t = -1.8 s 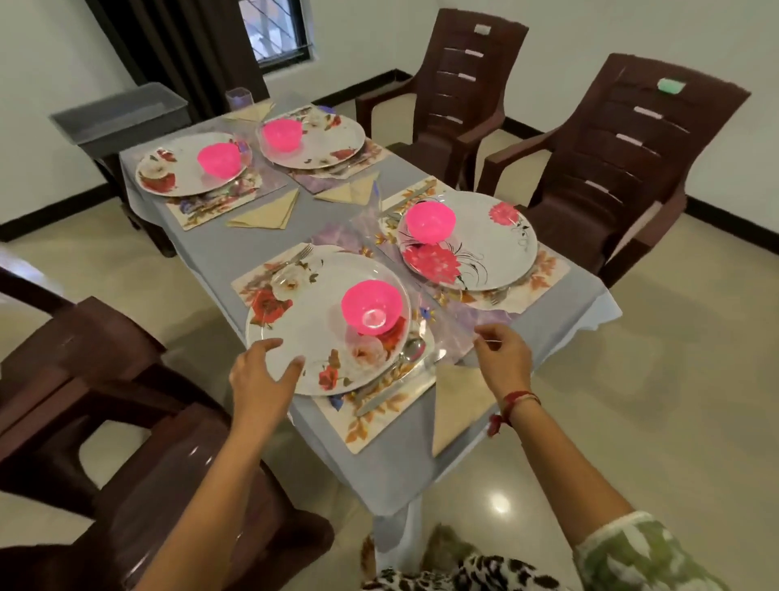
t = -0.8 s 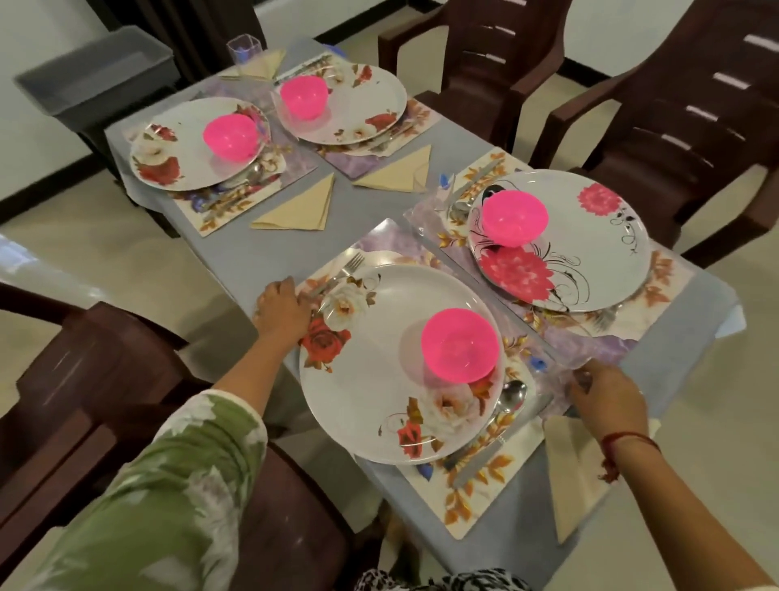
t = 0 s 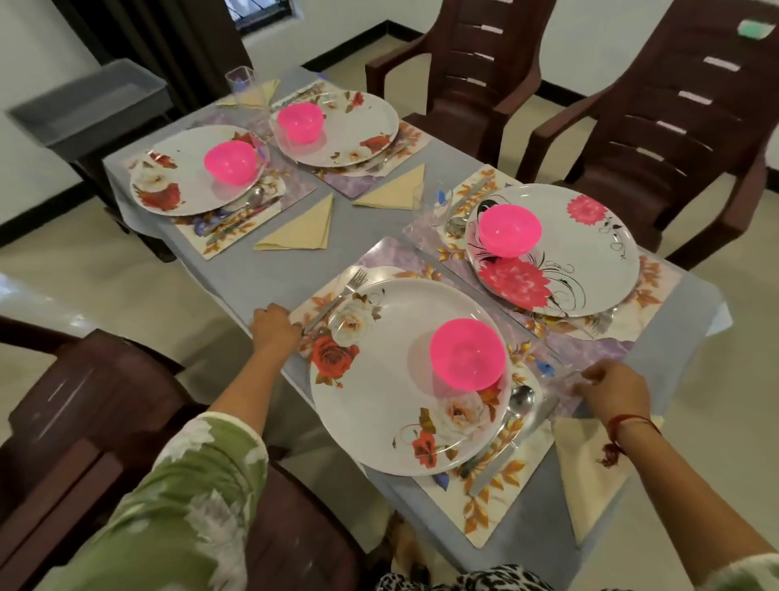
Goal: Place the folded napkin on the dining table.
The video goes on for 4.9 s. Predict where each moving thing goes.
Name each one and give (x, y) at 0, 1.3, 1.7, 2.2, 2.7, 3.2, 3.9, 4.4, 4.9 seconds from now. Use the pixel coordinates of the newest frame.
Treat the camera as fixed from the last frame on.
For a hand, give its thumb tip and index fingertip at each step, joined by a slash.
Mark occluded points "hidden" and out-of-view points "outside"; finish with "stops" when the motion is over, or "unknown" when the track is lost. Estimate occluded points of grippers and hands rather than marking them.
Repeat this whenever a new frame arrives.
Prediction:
folded yellow napkin: (589, 473) (589, 473) (583, 463) (573, 442) (556, 430) (553, 441) (583, 428) stops
floral placemat: (487, 487) (441, 477) stops
white plate with red roses: (409, 374) (376, 355) stops
pink plastic bowl: (467, 353) (434, 336) stops
steel fork: (336, 301) (327, 279) (327, 279) (327, 279) (327, 279) (327, 279) (322, 281) (326, 278) (329, 273)
steel table knife: (511, 447) (472, 428) (472, 428) (472, 428) (472, 428) (472, 428) hidden hidden hidden
clear drinking glass: (562, 366) (519, 340) stops
left hand: (298, 325)/(284, 316) (299, 292)/(289, 275) (386, 319)/(377, 297) (398, 328)/(391, 305) (387, 331)/(380, 310) (382, 328)/(373, 306) (289, 307)/(293, 303) (315, 281)/(312, 285) (328, 275)/(328, 271)
right hand: (576, 381)/(581, 379) (568, 370)/(579, 356) (615, 427)/(650, 409) (607, 410)/(605, 408) (605, 419)/(604, 416) (574, 426)/(608, 396) (392, 374)/(385, 370) (379, 409)/(371, 400) (367, 328)/(359, 322)

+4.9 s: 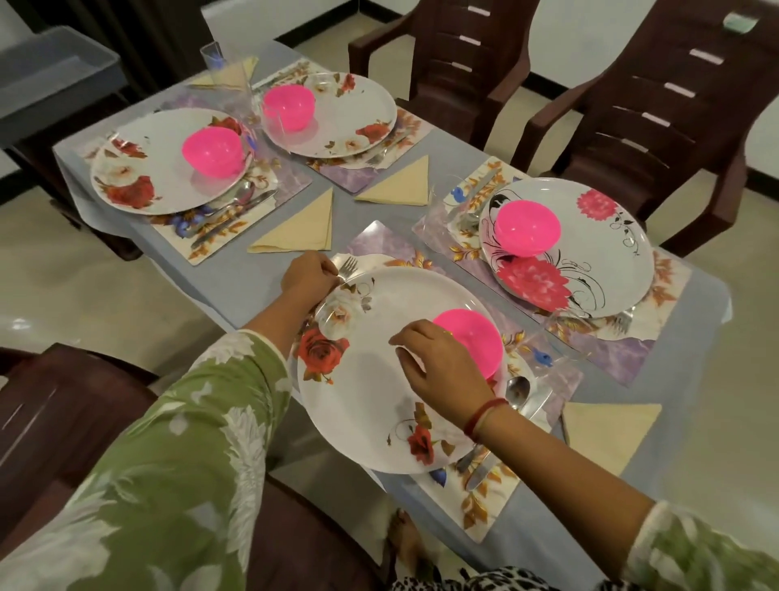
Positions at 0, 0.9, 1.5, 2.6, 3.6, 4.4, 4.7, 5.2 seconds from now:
steel fork: (338, 278) (319, 284) stops
steel table knife: hidden (501, 448) (498, 449) (520, 446) (516, 454) stops
left hand: (337, 280)/(336, 275) (472, 440)/(466, 437) (472, 480)/(475, 457) (491, 506)/(495, 488) (419, 473)/(395, 410) (429, 443)/(403, 385) (480, 382)/(416, 310) (495, 378)/(436, 308)
right hand: (401, 344)/(388, 337) (533, 410)/(537, 402) (530, 393)/(527, 392) (550, 408)/(549, 395) (524, 381)/(585, 323) (531, 367)/(582, 313) (529, 373)/(590, 314) (539, 353)/(575, 319)

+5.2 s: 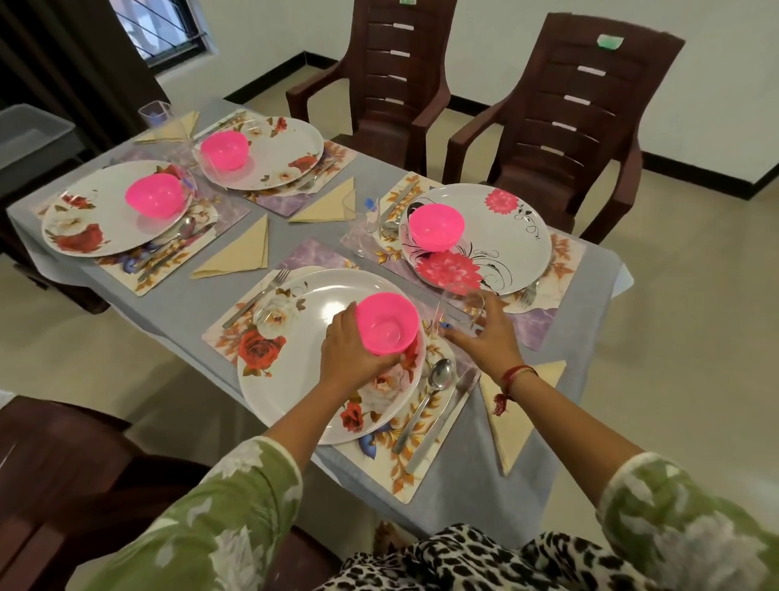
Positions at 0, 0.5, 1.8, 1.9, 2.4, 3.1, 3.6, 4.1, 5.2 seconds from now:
steel fork: (528, 294) (528, 294) (528, 294) (528, 294) (526, 267) (507, 304) (517, 304) (524, 300) (538, 309)
floral placemat: (548, 292) (548, 292) (548, 292) (548, 292) (548, 292) (548, 292) (548, 292) (548, 292) (557, 274)
left hand: (408, 354)/(355, 302) (406, 342)/(346, 316) (563, 251)/(525, 251) (564, 245)/(518, 253) (548, 298)/(521, 322) (535, 311)/(520, 313) (538, 314)/(530, 314) (538, 309)/(522, 313) (501, 335)/(489, 349)
right hand: (438, 325)/(465, 292) (505, 346)/(538, 294) (596, 183)/(591, 169) (580, 185)/(574, 170) (556, 224)/(550, 225) (560, 248)/(550, 249) (565, 249)/(565, 257) (569, 248)/(569, 251) (409, 177)/(401, 178)

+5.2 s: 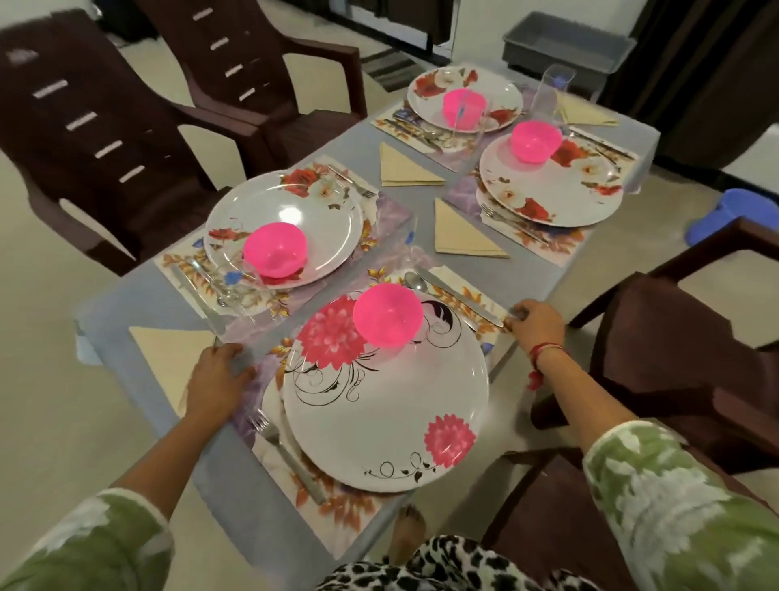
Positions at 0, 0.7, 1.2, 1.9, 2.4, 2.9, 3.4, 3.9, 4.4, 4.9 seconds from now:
clear drinking glass: (396, 244) (392, 240) (389, 238) (401, 242) (387, 227) (396, 226) (385, 237) stops
left hand: (249, 371)/(240, 354) (259, 368)/(253, 361) (259, 367)/(251, 359) (212, 393)/(196, 377) (207, 420)/(189, 402) (215, 412)/(196, 396) (242, 400)/(210, 379) (232, 408)/(203, 375) outside/(159, 538) outside
right hand: (510, 319)/(512, 312) (501, 311)/(502, 311) (498, 312)/(499, 313) (405, 266)/(432, 211) (379, 242)/(389, 205) (394, 244)/(421, 191) (429, 309)/(450, 281) (422, 377)/(447, 344) outside outside

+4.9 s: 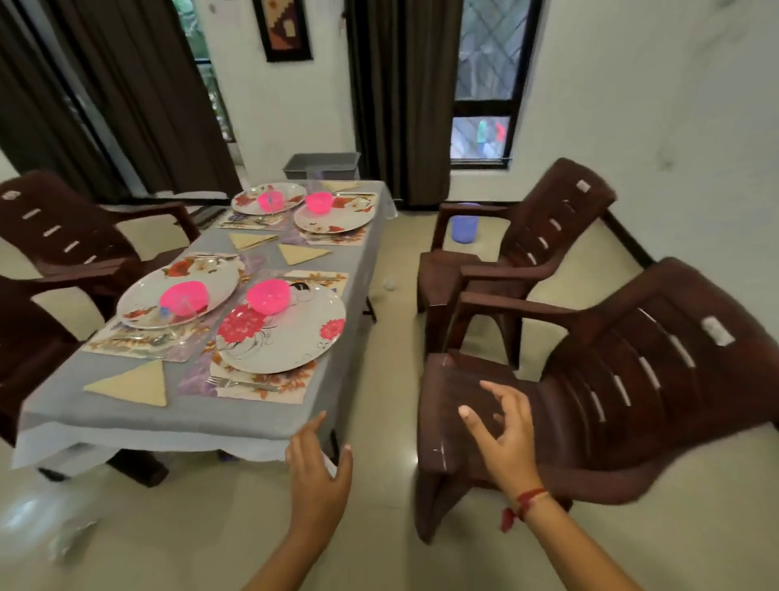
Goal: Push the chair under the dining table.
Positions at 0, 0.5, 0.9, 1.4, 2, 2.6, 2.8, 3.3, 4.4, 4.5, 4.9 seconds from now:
brown plastic armchair: (572, 396) (572, 396) (572, 396) (572, 396) (567, 390) (530, 373) (512, 368) (490, 346) (519, 269) stops
left hand: (346, 445)/(327, 414) (557, 477)/(532, 434) (672, 413)/(640, 383) (766, 336)/(714, 310) outside/(726, 360) (676, 347)/(657, 340) (638, 338)/(621, 330) (584, 327)/(565, 321) (623, 186)/(604, 183) (618, 183)/(599, 184) (602, 202)/(596, 203)
right hand: (469, 408)/(480, 382) (735, 477)/(743, 446) outside (767, 333)/(749, 287) (711, 317)/(699, 318) (641, 300)/(642, 302) (613, 294)/(614, 295) (570, 286)/(570, 284) (609, 179)/(591, 165) (603, 177)/(585, 162) (577, 174)/(573, 178)

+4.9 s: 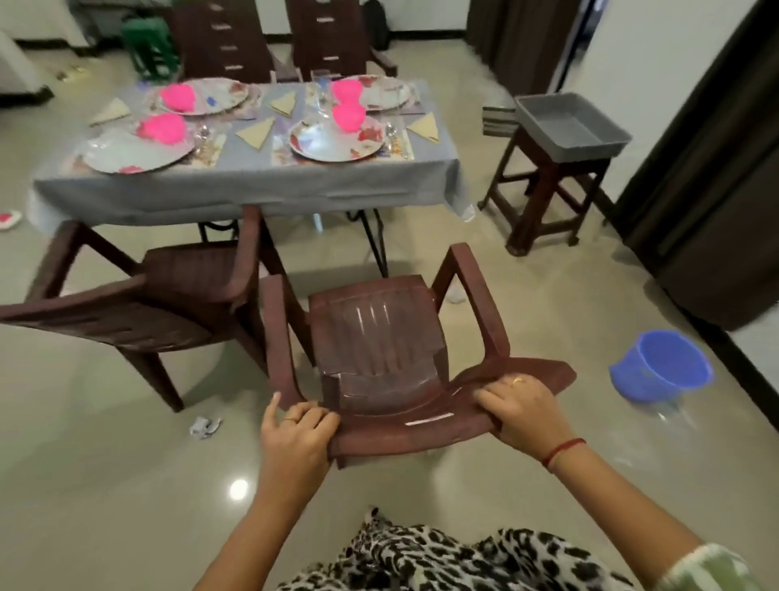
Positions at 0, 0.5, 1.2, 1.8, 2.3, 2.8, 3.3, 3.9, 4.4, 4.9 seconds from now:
brown plastic armchair: (396, 372) (374, 323) (365, 285) (349, 285) (349, 285) (349, 285) (349, 285) hidden hidden hidden
left hand: (329, 437)/(333, 425) (296, 373)/(297, 353) (275, 295)/(278, 280) (367, 306)/(354, 263) (545, 250)/(533, 224) (548, 151)/(530, 136) (520, 72)/(499, 62) (461, 23)/(442, 16) (419, 5)/(403, 1) outside
right hand: (481, 401)/(482, 399) (439, 351)/(442, 344) (401, 288)/(401, 280) (435, 296)/(448, 263) (595, 240)/(601, 217) (580, 136)/(583, 116) (543, 59)/(541, 46) (458, 16)/(454, 4) outside outside

